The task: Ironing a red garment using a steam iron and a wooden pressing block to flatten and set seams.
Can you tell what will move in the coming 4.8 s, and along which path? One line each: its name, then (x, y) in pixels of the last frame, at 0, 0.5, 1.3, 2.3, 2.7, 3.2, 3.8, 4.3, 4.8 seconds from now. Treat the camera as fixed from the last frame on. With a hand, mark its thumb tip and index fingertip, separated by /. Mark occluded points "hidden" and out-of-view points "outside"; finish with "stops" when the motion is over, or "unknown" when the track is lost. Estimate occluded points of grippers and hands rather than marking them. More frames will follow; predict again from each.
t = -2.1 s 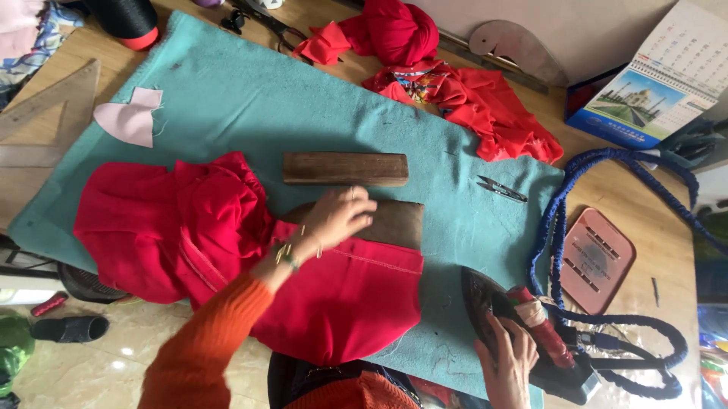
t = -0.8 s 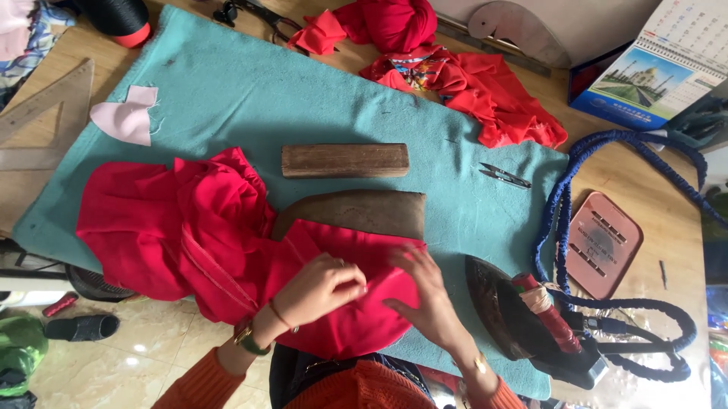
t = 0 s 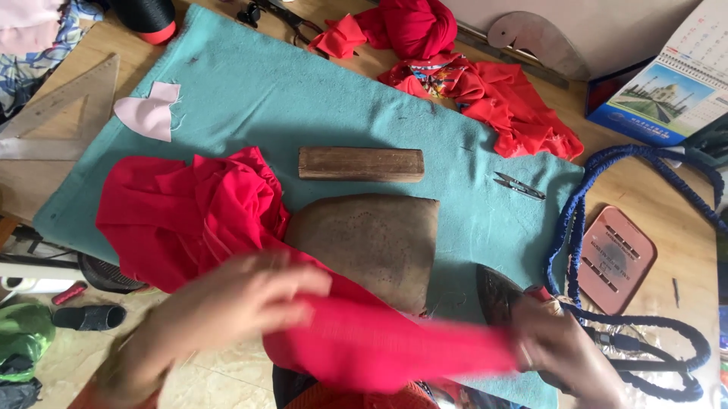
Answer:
steam iron: (506, 301) (506, 301) (521, 314) (307, 224) (337, 214) (428, 236) (526, 325) (535, 324) (527, 347)
wooden pressing block: (361, 164) (361, 164) (361, 164) (361, 164) (361, 164) (363, 166) (354, 186) (390, 251) (388, 253)
left hand: (308, 312)/(326, 287) (323, 229)/(317, 204) (306, 230)/(295, 218) (303, 233)/(294, 217) (313, 181)/(305, 159) (365, 185)/(378, 144) (349, 211)/(353, 162) (386, 277)/(414, 238) (387, 274)/(412, 236)
right hand: (516, 341)/(517, 354) (447, 260)/(452, 245) (529, 309)/(544, 287) (365, 249)/(383, 229) (353, 249)/(373, 226) (409, 268)/(428, 245) (513, 316)/(526, 307) (533, 318)/(546, 297) (482, 304)/(494, 273)

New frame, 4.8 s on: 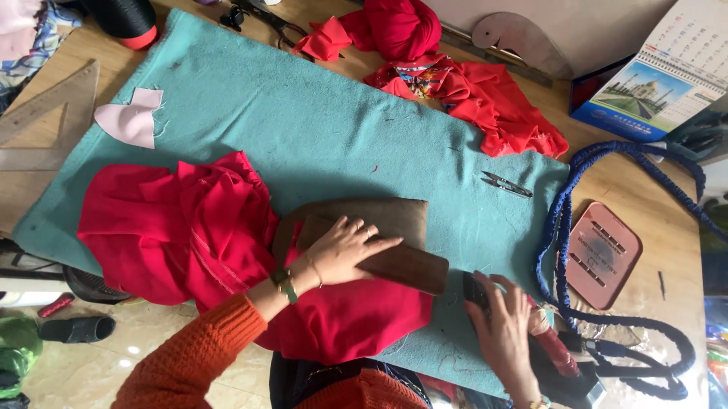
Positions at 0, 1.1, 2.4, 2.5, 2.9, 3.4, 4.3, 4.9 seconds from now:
red garment: (239, 252) (254, 250) (252, 286) (250, 287) (251, 283) (251, 154) (259, 214) (258, 214)
wooden pressing block: (375, 256) (388, 155) stops
left hand: (375, 277)/(399, 238) (336, 230)/(337, 221) (281, 276)/(275, 271) (281, 268)/(261, 268) (262, 264)/(251, 257) (93, 246)/(165, 182) (267, 272)/(257, 266) (281, 267)/(273, 264)
right hand: (471, 304)/(481, 272) (428, 314)/(436, 289) (479, 292)/(476, 285) (470, 286)/(466, 281) (460, 274)/(453, 263) (488, 179)/(506, 170) (428, 239)/(428, 235) (438, 234)/(436, 230)

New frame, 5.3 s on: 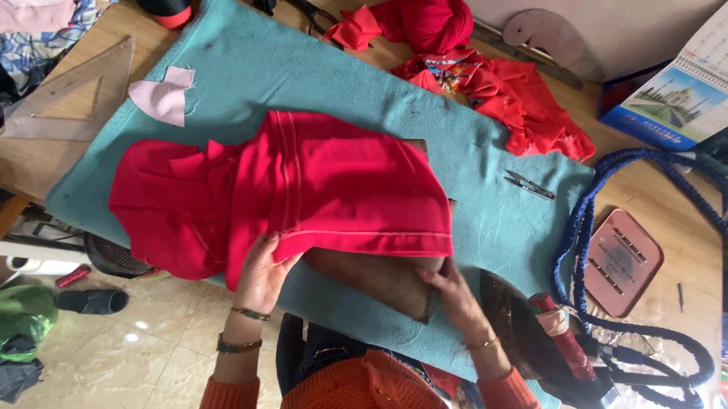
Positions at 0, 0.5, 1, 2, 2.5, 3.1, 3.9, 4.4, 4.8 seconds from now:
red garment: (284, 193) (266, 197) (264, 194) (278, 197) (267, 195) stops
steam iron: (546, 339) (546, 339) (546, 339) (546, 339) (516, 315) (371, 247) (361, 208) (419, 192) (427, 192)
brown tailor's pressing ham: (381, 278) (506, 199) (529, 194) (531, 187) stops
left hand: (276, 236)/(278, 232) (287, 252)/(288, 249) (285, 255)/(288, 248) (308, 258)/(300, 254) (319, 286)/(318, 264) (313, 288)/(314, 266) (304, 256)/(307, 245) (432, 147)/(422, 141) (416, 162)/(418, 144)
right hand: (414, 269)/(424, 241) (554, 218)/(559, 218) (553, 210)/(570, 207) (449, 228)/(455, 224) (530, 307)/(551, 281) (402, 272)/(407, 242) (379, 267)/(383, 235) (370, 267)/(393, 249) (370, 265)/(394, 247)

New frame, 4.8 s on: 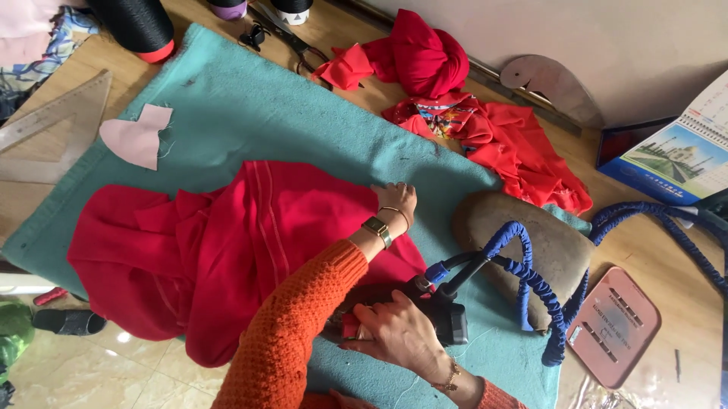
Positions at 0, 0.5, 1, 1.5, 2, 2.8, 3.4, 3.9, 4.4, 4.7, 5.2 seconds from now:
steam iron: (389, 320) (387, 322) (387, 322) (380, 331) (366, 338) (361, 347) (458, 395) (522, 387) (521, 404) stops
wooden pressing block: hidden hidden hidden (359, 141) outside outside outside (370, 329) stops
left hand: (403, 211)/(407, 191) (416, 208)/(414, 202) (408, 209)/(404, 196) (343, 102)/(320, 55) outside/(73, 331) outside outside/(172, 395) (392, 342)/(409, 304) (402, 338)/(414, 297) (403, 342)/(410, 294) (265, 332)/(274, 320)
right hand: (340, 346)/(368, 323) (339, 346)/(367, 325) (337, 346)/(370, 326) (335, 346)/(369, 329) (348, 344)/(356, 308) (341, 344)/(363, 318) (446, 397)/(460, 375) (509, 361)/(535, 354) (527, 367)/(552, 330) (456, 341)/(465, 311) (351, 346)/(345, 293)

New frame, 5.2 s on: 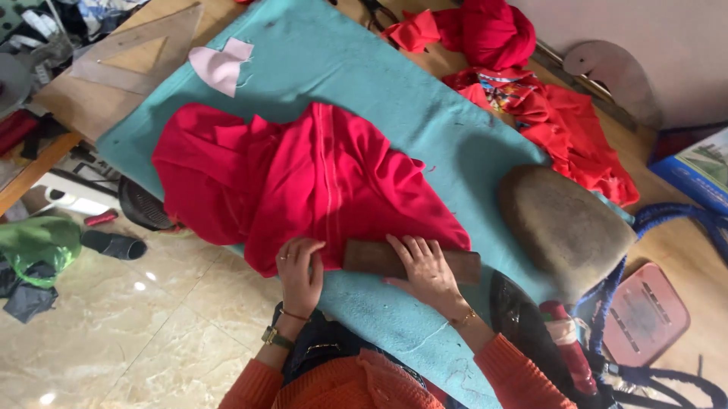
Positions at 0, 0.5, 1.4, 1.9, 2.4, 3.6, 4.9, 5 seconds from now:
wooden pressing block: (412, 261) (419, 253) (577, 213) stops
left hand: (315, 252)/(324, 242) (327, 259)/(328, 248) (338, 257)/(338, 254) (295, 202)/(301, 210) (282, 184)/(290, 194) (297, 132)/(302, 130) (350, 259)/(350, 256) (373, 285)/(374, 281)
right hand: (385, 285)/(388, 235) (395, 271)/(400, 227) (459, 238)/(473, 210) (429, 250)/(420, 234) (453, 257)/(439, 266) (483, 251)/(481, 250) (353, 222)/(360, 198) (358, 228)/(361, 209)

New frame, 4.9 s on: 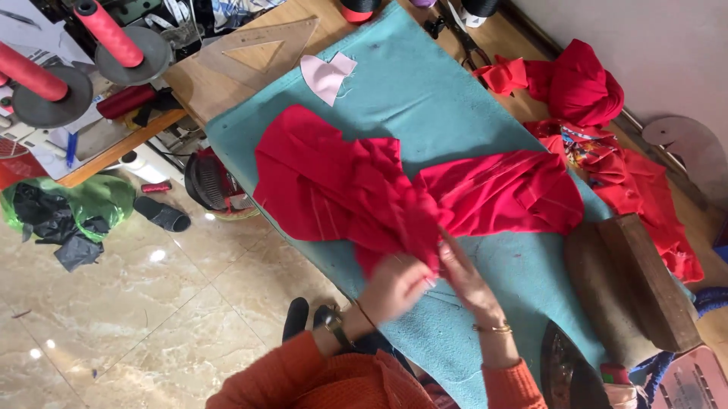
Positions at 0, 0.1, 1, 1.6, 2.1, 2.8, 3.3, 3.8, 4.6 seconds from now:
red garment: (392, 199) (399, 204) (428, 217) (419, 241) (412, 243) (417, 166) (423, 168) (432, 203) (442, 207)
left hand: (430, 280)/(428, 277) (452, 310)/(452, 306) (404, 173)/(401, 170) (356, 175)/(333, 160) (368, 128)/(362, 120) (452, 292)/(453, 291) (428, 307)/(431, 311) (381, 303)/(371, 297) (393, 271)/(396, 277)
right hand: (440, 246)/(441, 223) (442, 252)/(442, 233) (457, 244)/(462, 206) (461, 323)/(460, 326) (467, 240)/(469, 229) (535, 194)/(531, 201) (434, 234)/(448, 215) (575, 288)/(576, 277) (498, 293)/(498, 284)

